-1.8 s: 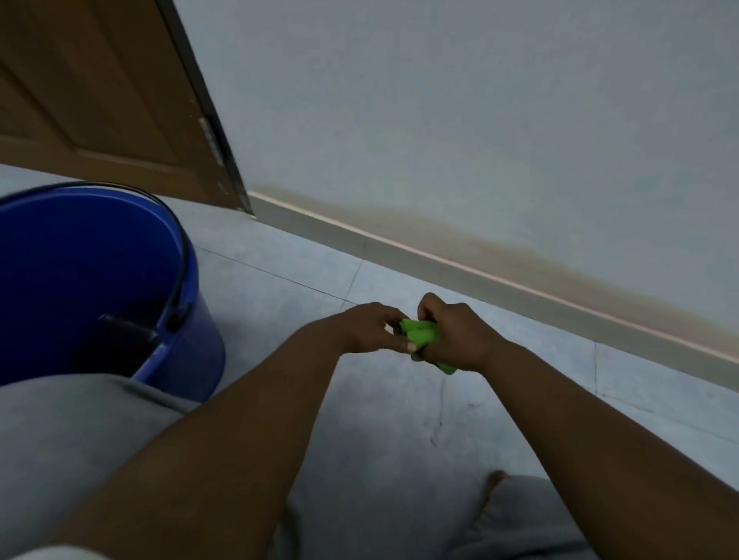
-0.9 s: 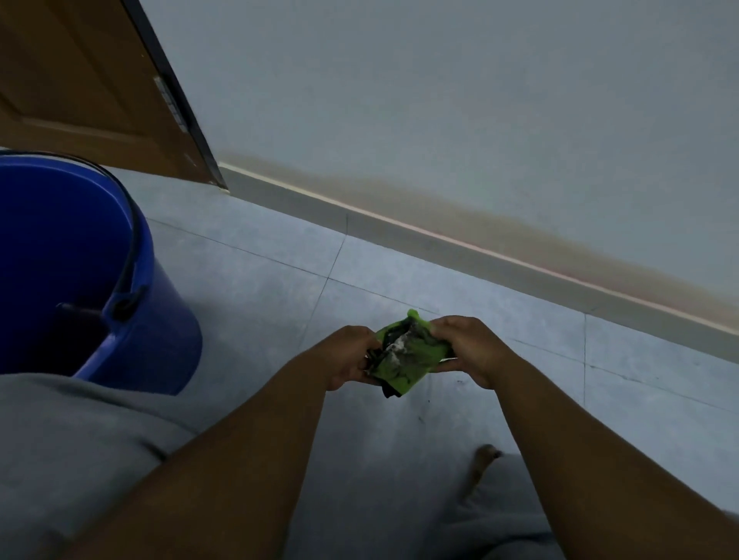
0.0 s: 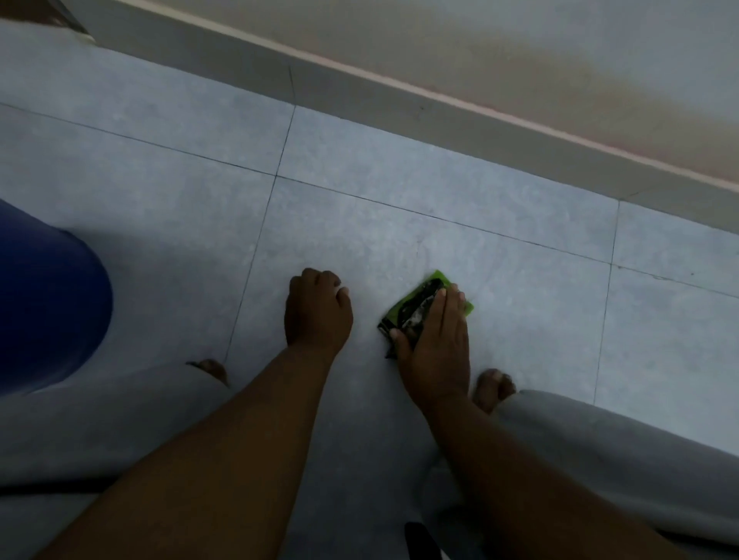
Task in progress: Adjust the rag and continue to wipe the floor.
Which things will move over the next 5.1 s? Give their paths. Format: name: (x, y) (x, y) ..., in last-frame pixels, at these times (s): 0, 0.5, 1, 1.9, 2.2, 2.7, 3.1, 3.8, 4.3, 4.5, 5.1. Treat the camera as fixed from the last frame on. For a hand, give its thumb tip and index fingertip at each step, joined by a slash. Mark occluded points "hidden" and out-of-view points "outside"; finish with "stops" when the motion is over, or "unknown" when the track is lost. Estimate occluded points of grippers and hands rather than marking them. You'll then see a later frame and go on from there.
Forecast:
green and black rag: (420, 312) (423, 307) (453, 278) (490, 285) (415, 287) (407, 256) (402, 207) (513, 267) (551, 264) (577, 230) (396, 173)
left hand: (341, 289)/(335, 290) (334, 290)/(321, 274) (327, 282)/(308, 261) (326, 281)/(299, 253) (324, 278)/(296, 248) (340, 274)/(309, 240) (340, 272)/(309, 241) (360, 275)/(333, 241) (363, 276)/(338, 242) (363, 277)/(337, 241) (357, 272)/(332, 238)
right hand: (396, 328)/(444, 292) (398, 323)/(431, 287) (426, 300)/(453, 267) (468, 306)/(488, 279) (404, 321)/(408, 281) (405, 289)/(401, 251) (383, 242)/(390, 201) (489, 299)/(501, 264) (522, 291)/(539, 260) (549, 246)/(575, 220) (370, 207)/(383, 168)

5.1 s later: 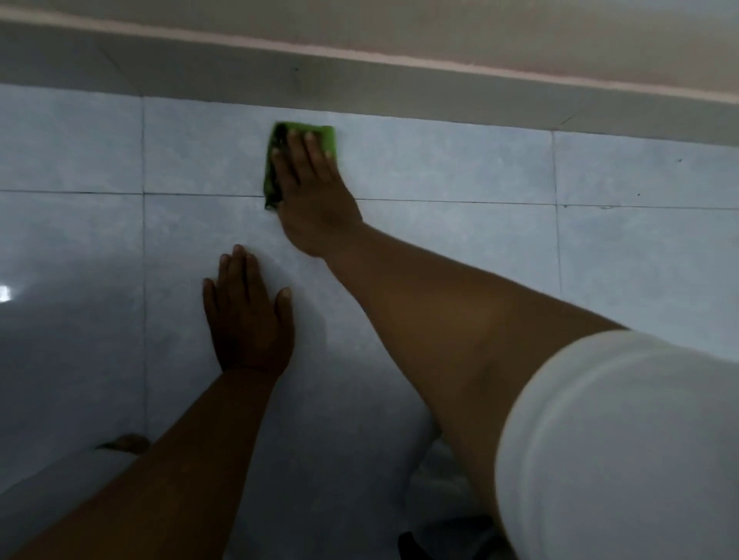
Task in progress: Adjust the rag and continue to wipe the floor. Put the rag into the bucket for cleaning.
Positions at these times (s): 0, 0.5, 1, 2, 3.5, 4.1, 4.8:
green and black rag: (297, 158) (353, 154) (299, 183) (154, 147) (218, 278) hidden hidden
left hand: (280, 287)/(240, 255) (137, 311)/(83, 298) (156, 309)/(103, 294) (116, 332)/(56, 321) (175, 284)/(131, 262) unknown
right hand: (277, 206)/(281, 155) (329, 188)/(347, 145) (285, 225)/(287, 175) (162, 196)/(147, 148) (224, 287)/(219, 241) unknown

